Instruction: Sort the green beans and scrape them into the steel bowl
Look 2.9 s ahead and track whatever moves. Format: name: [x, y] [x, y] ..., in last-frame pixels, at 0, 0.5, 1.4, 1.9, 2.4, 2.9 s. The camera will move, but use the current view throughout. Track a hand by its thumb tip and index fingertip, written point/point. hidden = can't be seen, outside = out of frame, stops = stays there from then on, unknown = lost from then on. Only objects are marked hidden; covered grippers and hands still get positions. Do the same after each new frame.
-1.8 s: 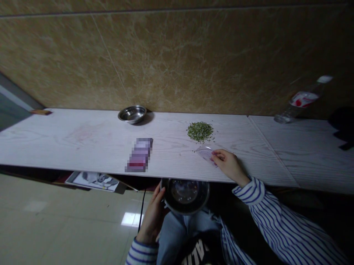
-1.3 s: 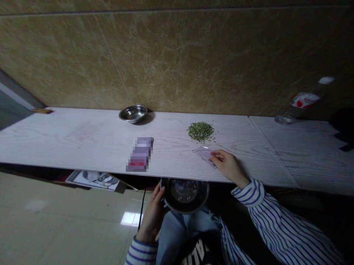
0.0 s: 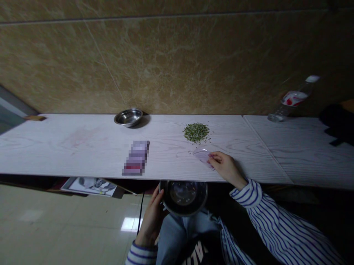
clear plastic protractor: [204, 157] [205, 155] [206, 153] [205, 151] [194, 148] [182, 161]
right hand: [208, 159]/[207, 157] [209, 157]/[208, 155] [211, 154]/[210, 153] [210, 153]/[208, 151] [200, 149]/[197, 148] [188, 160]/[184, 158]

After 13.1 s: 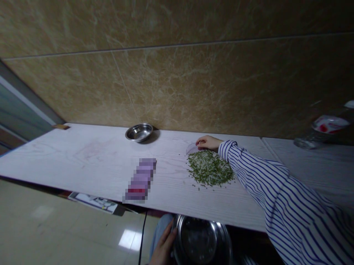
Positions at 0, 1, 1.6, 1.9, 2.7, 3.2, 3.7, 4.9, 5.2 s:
clear plastic protractor: [193, 149] [181, 153] [196, 166] [195, 164] [181, 169] [189, 187] hidden [211, 199] [209, 203]
large steel bowl: [201, 241] [200, 241] [205, 247] [201, 241] [189, 238] [193, 237] [193, 237] [190, 239] [189, 240]
pile of green beans: [210, 167] [208, 171] [212, 173] [210, 174] [208, 168] [211, 167] [210, 171] stops
left hand: [174, 226]/[175, 220] [172, 226]/[172, 219] [178, 227]/[176, 218] [175, 227]/[172, 215] [163, 228]/[163, 216] [167, 226]/[166, 214] [169, 226]/[168, 213] [165, 232]/[163, 219] [164, 234]/[161, 220]
right hand: [196, 147]/[196, 147] [184, 150]/[181, 150] [198, 163]/[194, 163] [201, 159]/[195, 159] [187, 165]/[184, 166] [195, 178]/[194, 182] [208, 181]/[202, 180] [221, 205]/[214, 197] [220, 210]/[213, 202]

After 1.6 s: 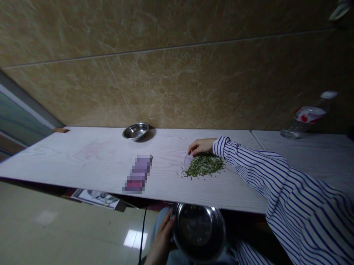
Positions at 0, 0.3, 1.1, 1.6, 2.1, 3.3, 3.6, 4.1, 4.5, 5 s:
clear plastic protractor: [189, 159] [188, 157] [175, 162] [182, 177] hidden [201, 186] [198, 189] [215, 184] [209, 188] [206, 185]
large steel bowl: [199, 230] [195, 225] [183, 223] [186, 222] [187, 221] [184, 224] [183, 224] [185, 225] stops
left hand: [173, 214]/[172, 208] [170, 214]/[169, 206] [160, 215]/[160, 207] [163, 213]/[162, 204] [165, 213]/[164, 203] [161, 218]/[160, 209] [160, 220]/[158, 210] [162, 221]/[161, 209] [165, 218]/[163, 207] [164, 218]/[163, 208]
right hand: [191, 156]/[188, 156] [193, 152]/[188, 152] [180, 158]/[178, 159] [188, 170]/[186, 173] [198, 170]/[194, 171] [209, 190]/[203, 184] [208, 194]/[202, 188] [224, 191]/[218, 184] [220, 196]/[214, 188] [217, 192]/[209, 185]

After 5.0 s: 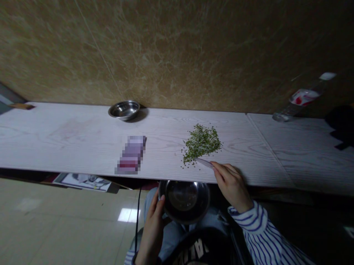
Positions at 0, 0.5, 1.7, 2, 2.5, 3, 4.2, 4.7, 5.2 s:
clear plastic protractor: [206, 163] [204, 164] [201, 167] [201, 166] [204, 164] [200, 163] [202, 168] [196, 167] [194, 163]
right hand: [216, 169]/[209, 163] [215, 169]/[208, 164] [213, 172]/[206, 167] [213, 172]/[206, 167] [215, 169]/[210, 164] [210, 169]/[204, 163] [212, 175]/[206, 169] [207, 173]/[200, 166] [204, 168]/[197, 161]

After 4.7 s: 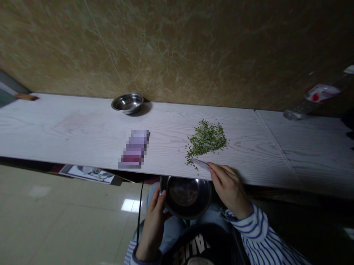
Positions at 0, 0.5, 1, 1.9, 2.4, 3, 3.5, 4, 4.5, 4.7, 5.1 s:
clear plastic protractor: [201, 164] [199, 160] [199, 162] [192, 157] [192, 164] [190, 172] [204, 167] [190, 176] [181, 166] [176, 170] [188, 172]
large steel bowl: [186, 196] [184, 194] [184, 194] [179, 193] [181, 195] [185, 202] [187, 202] [185, 201] [177, 202] [175, 202] [183, 208]
left hand: [164, 190]/[161, 181] [163, 189]/[159, 182] [162, 190]/[158, 183] [157, 190]/[154, 181] [159, 191]/[156, 182] [160, 198]/[160, 189] [162, 198]/[161, 188] [160, 198]/[160, 188] [151, 200]/[151, 190] [149, 201]/[150, 192] [155, 202]/[157, 192]
right hand: [212, 171]/[205, 164] [210, 166]/[202, 158] [210, 166]/[202, 159] [203, 163]/[197, 157] [204, 167]/[198, 164] [202, 174]/[195, 173] [214, 174]/[210, 167] [202, 182]/[195, 174] [193, 168]/[186, 163] [189, 170]/[182, 166] [200, 175]/[195, 170]

